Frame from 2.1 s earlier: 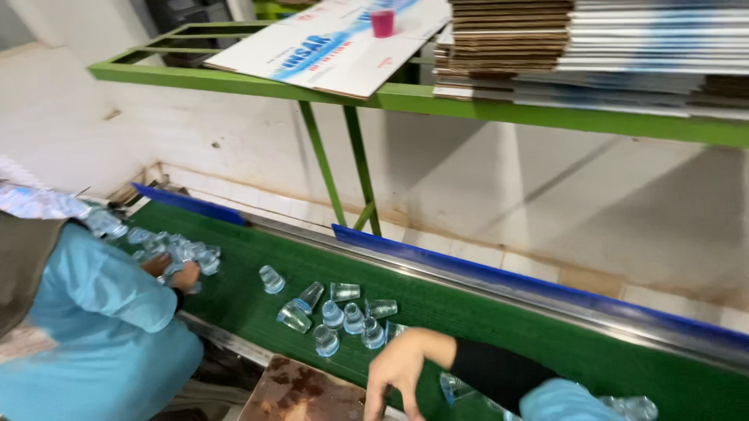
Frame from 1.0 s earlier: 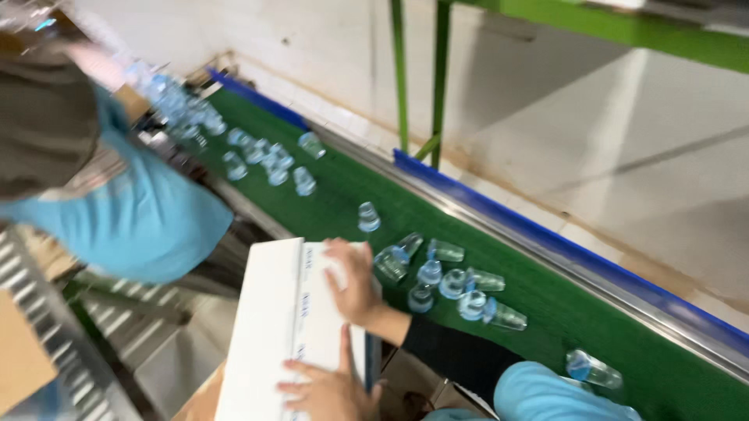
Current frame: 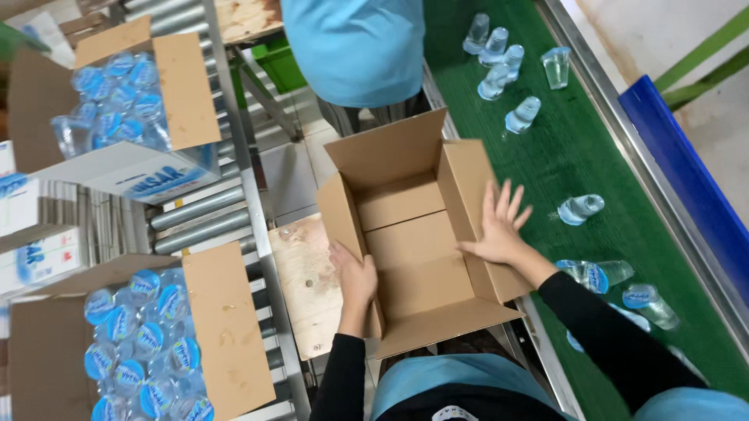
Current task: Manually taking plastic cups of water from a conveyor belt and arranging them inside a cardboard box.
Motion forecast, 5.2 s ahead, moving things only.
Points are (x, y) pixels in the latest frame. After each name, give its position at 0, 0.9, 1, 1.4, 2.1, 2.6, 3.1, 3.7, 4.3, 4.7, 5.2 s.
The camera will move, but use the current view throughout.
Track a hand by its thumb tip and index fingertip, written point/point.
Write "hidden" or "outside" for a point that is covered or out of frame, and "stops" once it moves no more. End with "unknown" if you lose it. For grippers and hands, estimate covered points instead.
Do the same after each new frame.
cardboard box: (412, 240) (423, 227) stops
bunch of sealed water cups: hidden (632, 356) (643, 358) outside (405, 216) (461, 224) (461, 224) hidden hidden hidden hidden
bunch of sealed water cups: hidden (574, 306) (595, 324) (678, 391) (377, 196) (390, 198) stops
bunch of sealed water cups: hidden hidden hidden hidden (577, 213) (577, 213) (617, 267) (395, 229) stops
bunch of sealed water cups: hidden hidden hidden hidden hidden outside (650, 393) (448, 269) (455, 264) stops
bunch of sealed water cups: hidden hidden hidden hidden hidden hidden hidden (633, 294) (651, 330) (723, 388) (700, 384)
bunch of sealed water cups: hidden hidden hidden hidden hidden hidden hidden (621, 286) (621, 286) (613, 316) (555, 223)
left hand: (369, 258)/(336, 238) (549, 333)/(554, 328) (571, 357)/(568, 342) outside/(647, 401) (405, 210)/(380, 187) (600, 298)/(594, 260) (623, 291)/(612, 272) (422, 250)/(408, 234) (601, 336)/(600, 311) (596, 349)/(610, 310) (575, 228)/(567, 217)
right hand: (452, 266)/(471, 202) (639, 356)/(614, 360) (650, 359)/(618, 357) outside (411, 229)/(391, 217) (652, 373)/(675, 365) (640, 384)/(677, 367) (443, 276)/(433, 253) (633, 338)/(659, 326) outside/(736, 417) (695, 380)/(698, 397)

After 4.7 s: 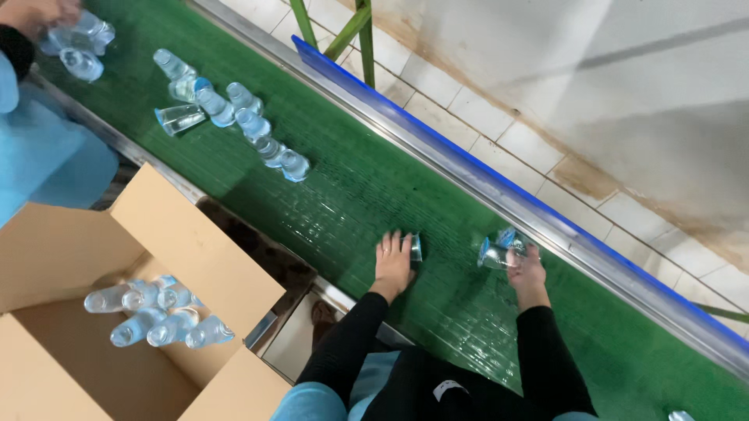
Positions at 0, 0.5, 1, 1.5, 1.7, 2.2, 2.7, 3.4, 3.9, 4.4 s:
bunch of sealed water cups: (501, 250) (480, 263) (155, 263) (144, 260) (140, 255) (140, 255) (140, 255) hidden hidden hidden
bunch of sealed water cups: (408, 247) (325, 199) (178, 360) (195, 355) (172, 339) (182, 360) (182, 360) hidden hidden hidden
bunch of sealed water cups: hidden hidden hidden (366, 217) (366, 217) (436, 244) (423, 201) (128, 236) (177, 265) (177, 265)
bunch of sealed water cups: hidden hidden hidden (346, 191) (346, 191) (374, 216) (336, 209) (146, 267) (137, 271) (137, 271)
bunch of sealed water cups: hidden hidden hidden hidden hidden hidden hidden (341, 222) (465, 275) (484, 330)
left hand: (416, 279)/(409, 241) (342, 193)/(335, 185) (194, 349)/(193, 346) (214, 343)/(214, 333) (240, 317)/(227, 306) (389, 233)/(386, 207) (360, 210)/(342, 212) (198, 275)/(168, 269) (366, 262)/(364, 237) (404, 231)/(398, 247)
right hand: (537, 248)/(525, 261) (484, 256)/(496, 264) (202, 245)/(222, 232) (173, 261)/(168, 233) (259, 229)/(268, 218) (427, 262)/(440, 243) (447, 190)/(426, 201) (177, 270)/(149, 241) (478, 281)/(501, 261) (485, 345)/(483, 323)

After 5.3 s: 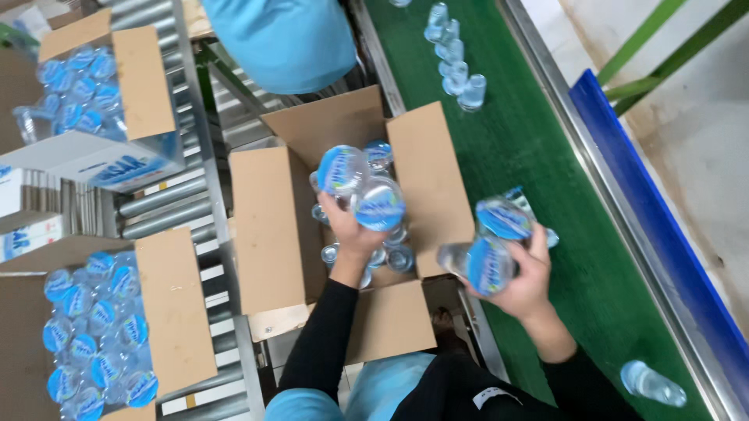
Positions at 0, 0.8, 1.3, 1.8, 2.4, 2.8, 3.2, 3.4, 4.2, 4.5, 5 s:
bunch of sealed water cups: (489, 243) (389, 213) (410, 238) (410, 238) hidden hidden hidden hidden hidden hidden hidden
bunch of sealed water cups: (360, 189) (334, 173) (379, 213) (379, 213) hidden hidden hidden hidden hidden hidden hidden
bunch of sealed water cups: hidden (553, 295) (606, 371) outside (344, 251) (343, 279) (385, 276) (403, 280) (403, 280) hidden hidden
bunch of sealed water cups: hidden (555, 280) (555, 280) (505, 214) (241, 267) (272, 290) (338, 255) (347, 256) (331, 292) (331, 292) hidden
bunch of sealed water cups: hidden hidden hidden hidden (457, 239) (457, 239) (457, 239) (457, 239) (610, 301) (438, 271) (326, 218)
bunch of sealed water cups: hidden hidden hidden hidden (524, 247) (524, 247) (524, 247) (524, 247) (674, 323) (578, 259) (351, 197)
left hand: (396, 209)/(386, 190) (370, 202)/(367, 176) (595, 326)/(547, 313) (490, 215)/(507, 212) (261, 314)/(270, 274) (308, 301)/(245, 257) (362, 299)/(363, 268) (377, 300)/(378, 265) (590, 325)/(578, 300) (441, 296)/(427, 272) (361, 239)/(334, 213)
right hand: (457, 288)/(489, 248) (401, 255)/(399, 232) (594, 389)/(603, 380) outside (357, 313)/(363, 249) (355, 313)/(363, 274) (360, 343)/(377, 318) (440, 296)/(440, 283) (630, 329)/(647, 311) (567, 256)/(592, 242) (363, 234)/(363, 184)

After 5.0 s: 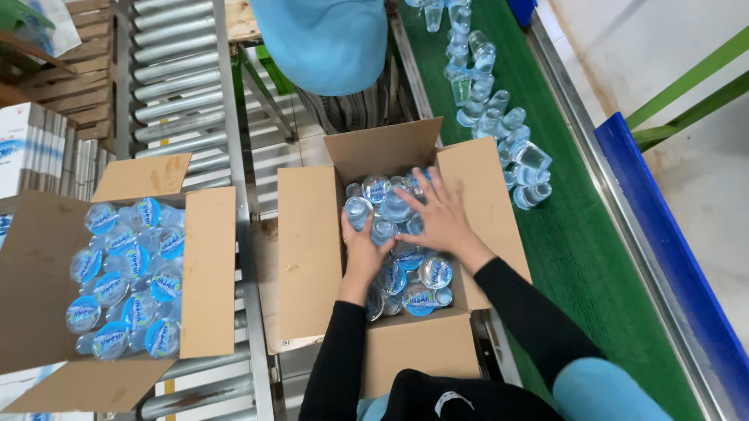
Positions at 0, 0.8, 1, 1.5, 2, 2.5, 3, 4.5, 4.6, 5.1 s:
bunch of sealed water cups: (370, 220) (386, 224) (386, 224) (386, 224) (386, 224) (386, 224) hidden hidden hidden hidden
bunch of sealed water cups: hidden (524, 225) (558, 242) (386, 270) (383, 278) (383, 278) (383, 278) hidden hidden hidden
bunch of sealed water cups: (532, 189) (532, 189) (560, 240) (446, 261) (428, 271) (428, 271) (428, 271) hidden hidden hidden
bunch of sealed water cups: hidden hidden hidden (572, 253) (568, 286) (666, 292) (400, 205) (417, 182) stops
bunch of sealed water cups: hidden hidden hidden (581, 238) (581, 238) (572, 285) (372, 371) (392, 304) stops
bunch of sealed water cups: hidden hidden hidden hidden hidden hidden hidden (554, 324) (580, 313) (372, 186)
bunch of sealed water cups: hidden hidden hidden hidden hidden hidden hidden outside outside (536, 323)
left hand: (398, 244)/(372, 216) (539, 251)/(526, 230) (560, 271)/(546, 251) (408, 299)/(390, 280) (562, 347)/(561, 314) (579, 314)/(561, 289) (353, 407)/(369, 365) (548, 317)/(553, 326) (555, 307)/(568, 321) (415, 220)/(365, 196)
right hand: (401, 239)/(405, 191) (593, 306)/(614, 299) (539, 264)/(572, 246) (448, 269)/(452, 241) (553, 279)/(570, 275) (665, 312)/(678, 282) (409, 190)/(382, 183) outside outside (524, 375)/(530, 320)

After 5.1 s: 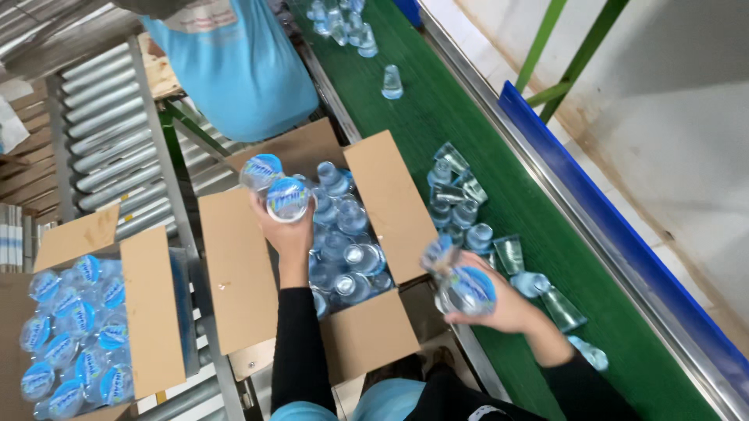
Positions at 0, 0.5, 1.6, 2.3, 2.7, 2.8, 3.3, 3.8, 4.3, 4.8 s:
bunch of sealed water cups: (275, 187) (293, 198) (275, 200) stops
bunch of sealed water cups: (459, 278) (360, 161) (322, 182) stops
bunch of sealed water cups: hidden hidden (503, 340) (284, 240) (284, 242) (283, 237) (287, 236) (285, 244) (265, 241) (265, 241)
bunch of sealed water cups: hidden hidden (592, 367) (340, 213) (366, 197) (379, 198) (337, 166) (342, 225) (328, 225) (328, 225)
sealed water cup: (392, 82) (392, 82) (392, 82) (392, 82) (392, 82) (392, 82) (392, 82) (392, 82) (568, 356) (590, 358)
sealed water cup: hidden hidden hidden (365, 149) (365, 149) (365, 149) (365, 149) (365, 149) (365, 149) (492, 243)
left hand: (322, 208)/(273, 198) (325, 232)/(286, 208) (501, 327)/(495, 345) (319, 266)/(312, 265) (331, 234)/(345, 214) (330, 225)/(346, 211) (360, 243)/(350, 216) (343, 275)/(314, 234) (516, 283)/(533, 251) (457, 245)/(470, 256)
right hand: (448, 325)/(447, 275) (336, 190)/(367, 152) (558, 383)/(583, 383) (366, 267)/(341, 229) (369, 234)/(369, 186) (378, 233)/(390, 168) (362, 193)/(391, 135) (357, 246)/(371, 241) (545, 380)/(602, 356) (564, 362)/(570, 368)

